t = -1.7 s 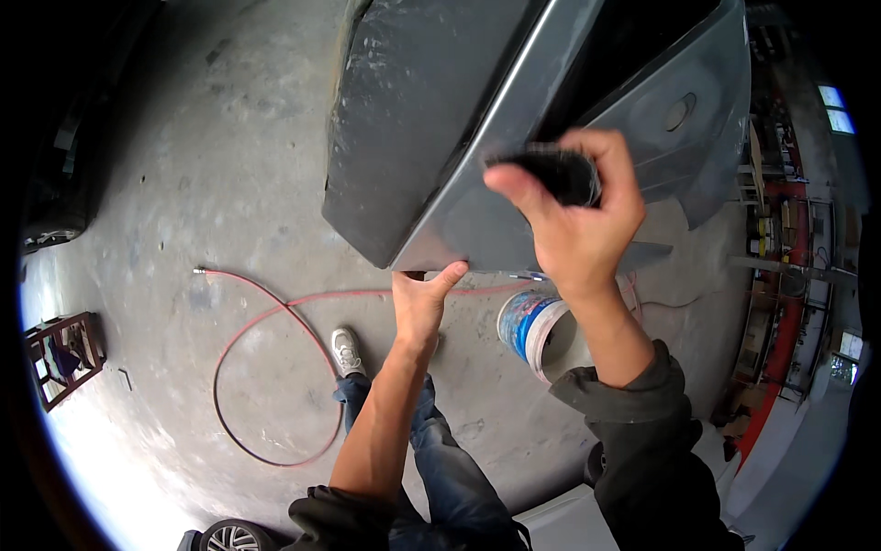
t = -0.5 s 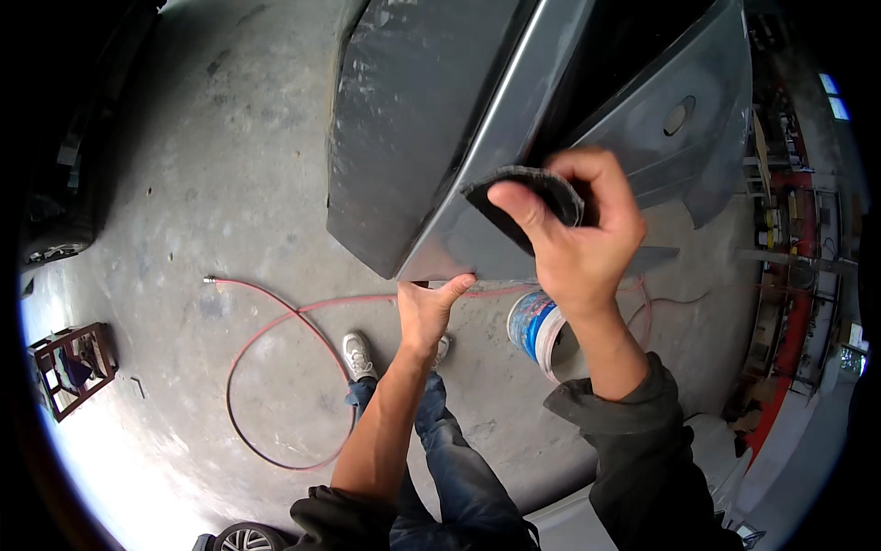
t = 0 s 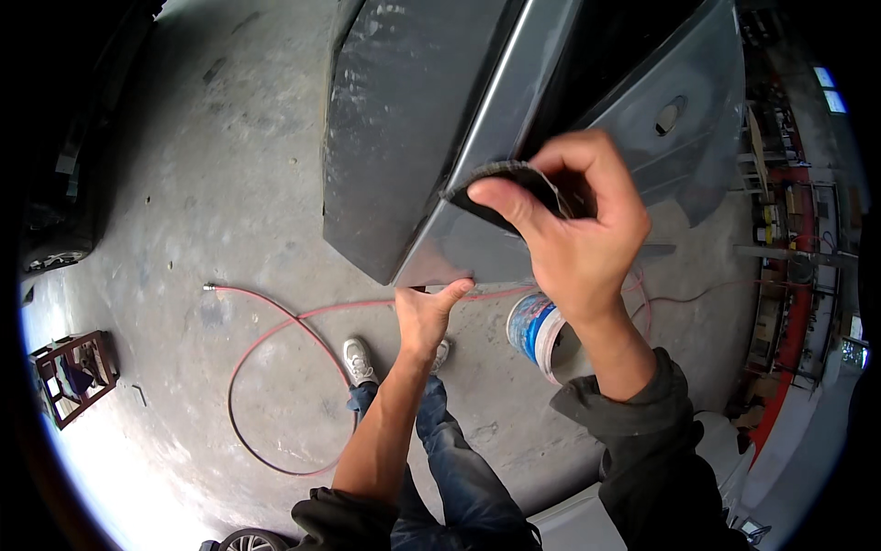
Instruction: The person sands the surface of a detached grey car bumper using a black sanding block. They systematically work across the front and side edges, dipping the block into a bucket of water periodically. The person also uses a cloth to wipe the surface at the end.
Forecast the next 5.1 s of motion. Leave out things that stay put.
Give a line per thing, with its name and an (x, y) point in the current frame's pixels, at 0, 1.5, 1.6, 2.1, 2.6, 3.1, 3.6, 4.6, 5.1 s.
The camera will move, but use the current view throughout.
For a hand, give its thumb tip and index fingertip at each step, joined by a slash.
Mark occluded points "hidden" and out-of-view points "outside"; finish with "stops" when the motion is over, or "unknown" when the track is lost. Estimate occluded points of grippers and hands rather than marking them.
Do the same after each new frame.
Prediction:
black sandpaper sheet: (509, 193) (498, 233) (502, 214) (511, 210) (538, 267) (507, 244) (490, 249) (507, 241) (538, 230)
right hand: (476, 197)/(536, 181) (482, 198)/(519, 209) (478, 193)/(520, 199) (484, 198)/(523, 198) (554, 253)/(551, 237) (470, 197)/(490, 225) (459, 203)/(484, 235) (458, 212)/(487, 233) (487, 220)/(526, 203)

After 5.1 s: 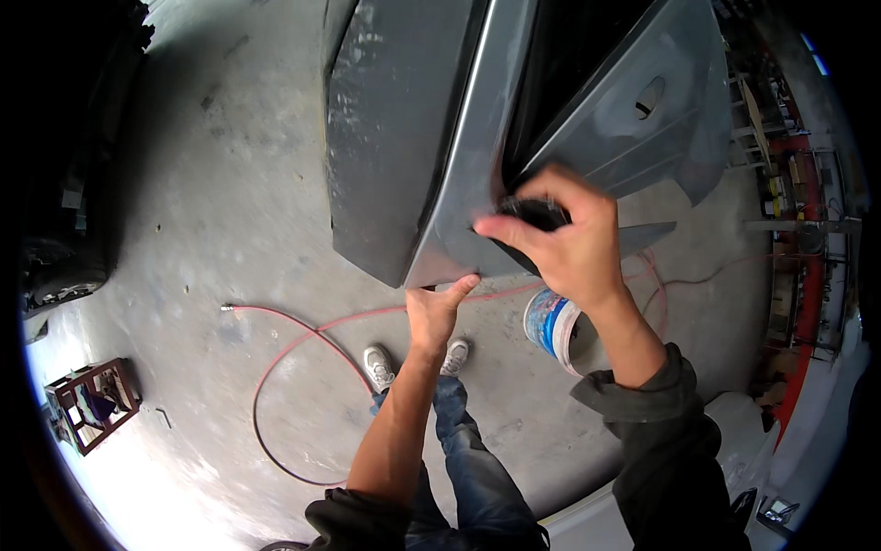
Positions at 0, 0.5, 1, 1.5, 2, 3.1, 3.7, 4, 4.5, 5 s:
black sandpaper sheet: (527, 225) (502, 173) (502, 79) (494, 223) (585, 373) (584, 340) (391, 280) (402, 242) (410, 180) (376, 53)
left hand: (479, 273)/(458, 262) (469, 278)/(442, 257) (463, 279)/(439, 258) (451, 277)/(427, 258) (356, 261)/(349, 246) (380, 280)/(373, 266) (421, 263)/(422, 237) (425, 270)/(416, 248) (432, 266)/(415, 244) (426, 269)/(403, 251)
right hand: (479, 220)/(514, 201) (464, 147)/(497, 160) (461, 52)/(486, 62) (467, 220)/(502, 217) (583, 372)/(588, 369) (592, 350)/(579, 335) (410, 259)/(419, 188) (377, 232)/(456, 137) (378, 171)/(485, 65) (407, 95)/outside

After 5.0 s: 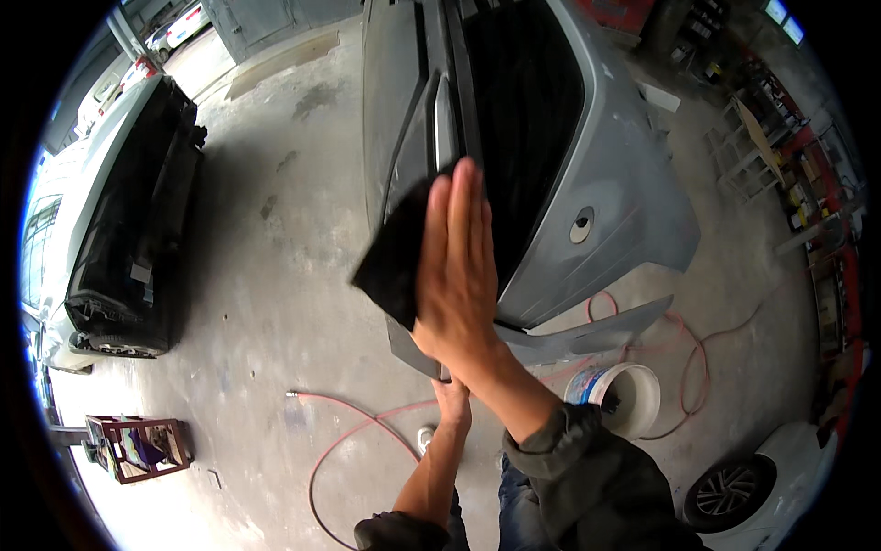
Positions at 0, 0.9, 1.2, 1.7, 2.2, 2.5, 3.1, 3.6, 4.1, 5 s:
black sandpaper sheet: (406, 251) (434, 270) (479, 383) (445, 351) (528, 389) (570, 403) (532, 335) (488, 257) (485, 249) (467, 146)
left hand: (464, 362)/(448, 349) (464, 366)/(451, 351) (474, 364)/(461, 340) (475, 362)/(461, 344) (444, 370)/(428, 368) (451, 301)/(378, 271) (471, 304)/(390, 250) (488, 324)/(376, 251) (485, 322)/(382, 262) (486, 330)/(388, 270)
right hand: (427, 268)/(449, 192) (417, 297)/(453, 225) (464, 376)/(477, 329) (439, 336)/(464, 286) (522, 392)/(519, 364) (560, 398)/(549, 385) (508, 330)/(517, 327) (458, 254)/(478, 259) (458, 232)/(482, 240) (447, 156)/(482, 168)

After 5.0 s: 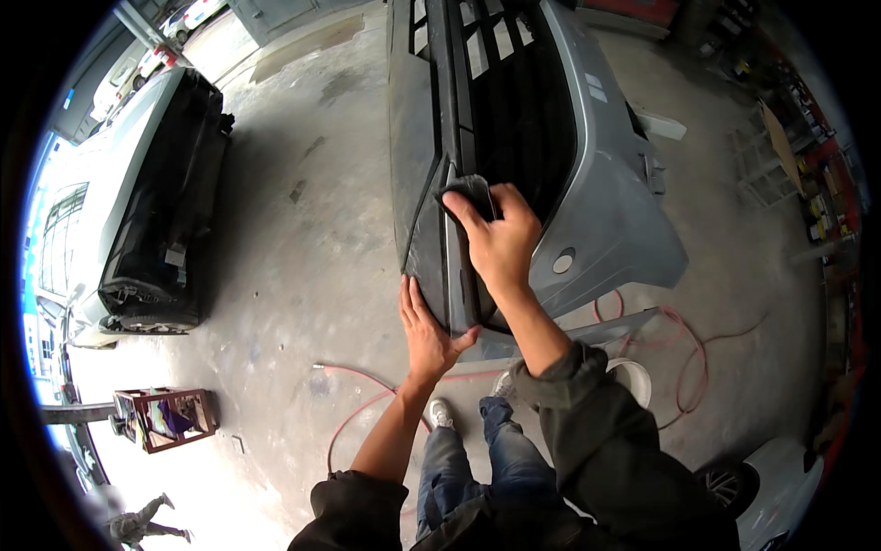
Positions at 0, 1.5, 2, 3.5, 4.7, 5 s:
black sandpaper sheet: (467, 200) (486, 198) (488, 219) (473, 266) (452, 230) (481, 284)
left hand: (482, 330)/(406, 281) (474, 261)/(423, 173) (472, 265)/(424, 171) (456, 248)/(435, 164) (446, 270)/(436, 173) (449, 258)/(436, 170)
right hand: (450, 210)/(478, 216) (456, 190)/(466, 193) (455, 213)/(475, 220) (485, 243)/(480, 257) (449, 197)/(464, 210) (473, 255)/(484, 268)

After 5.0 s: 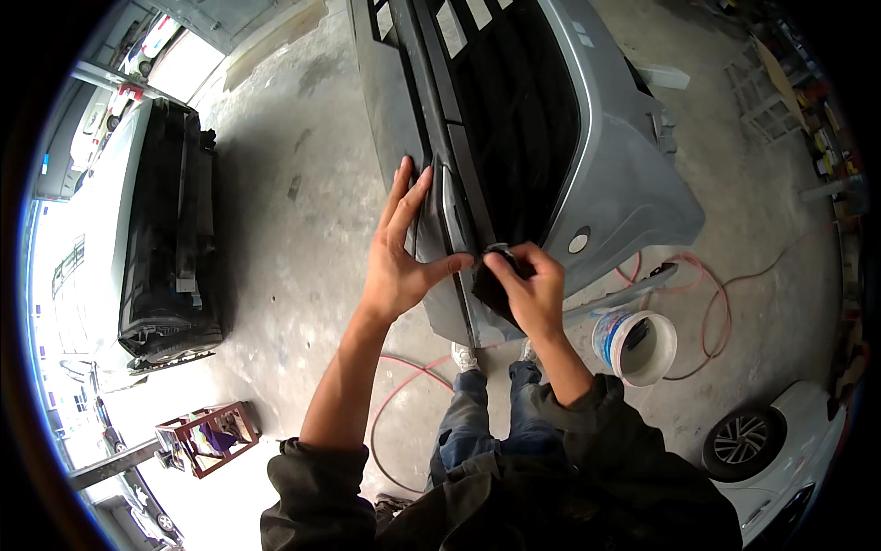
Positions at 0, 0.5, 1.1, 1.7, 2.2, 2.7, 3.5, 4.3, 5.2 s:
black sandpaper sheet: (497, 280) (524, 313) (519, 268) (555, 315) (503, 303) (472, 384) (443, 276) (437, 219) (432, 250)
left hand: (460, 259)/(430, 169) (473, 249)/(422, 186) (491, 246)/(485, 245) (528, 237)/(506, 241) (472, 223)/(452, 233) (498, 348)/(473, 339) (428, 249)/(473, 171) (437, 222)/(480, 172) (427, 227)/(476, 142)
right hand: (485, 252)/(498, 261) (528, 283)/(526, 296) (523, 306)/(530, 301) (521, 352)/(534, 320) (488, 360)/(495, 294) (464, 377)/(480, 340) (431, 290)/(465, 255) (424, 246)/(460, 208) (420, 256)/(450, 219)

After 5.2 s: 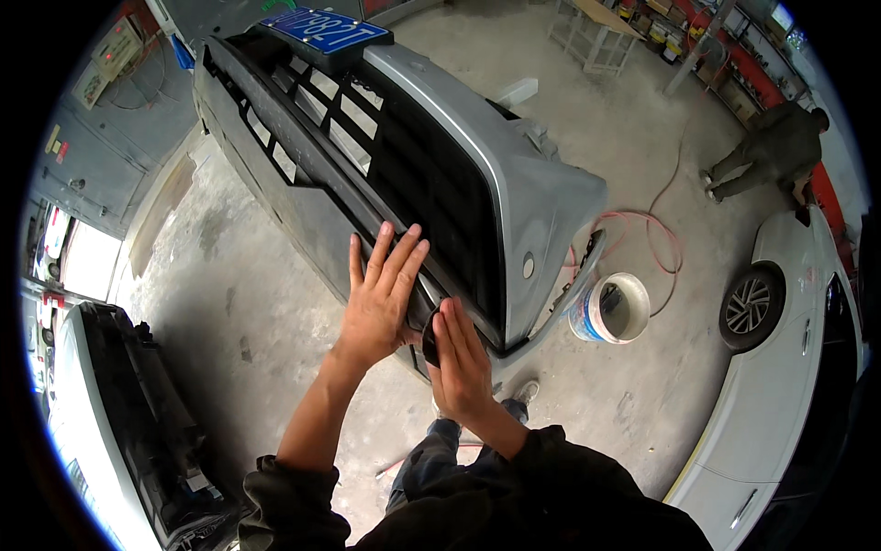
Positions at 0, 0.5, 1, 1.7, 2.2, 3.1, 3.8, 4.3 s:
black sandpaper sheet: (434, 339) (478, 366) (512, 323) (470, 279) (476, 295) (486, 303) (633, 201) (703, 146)
left hand: (411, 323)/(423, 238) (439, 338)/(428, 242) (441, 298)/(439, 274) (444, 321)/(440, 271) (438, 323)/(431, 270) (442, 321)/(431, 272) (465, 290)/(464, 276) (641, 452)/(634, 458)
right hand: (425, 349)/(436, 307) (477, 376)/(480, 344) (493, 324)/(500, 315) (446, 286)/(458, 276) (446, 294)/(457, 286) (460, 311)/(470, 303) (594, 270)/(579, 259) (713, 126)/(708, 132)

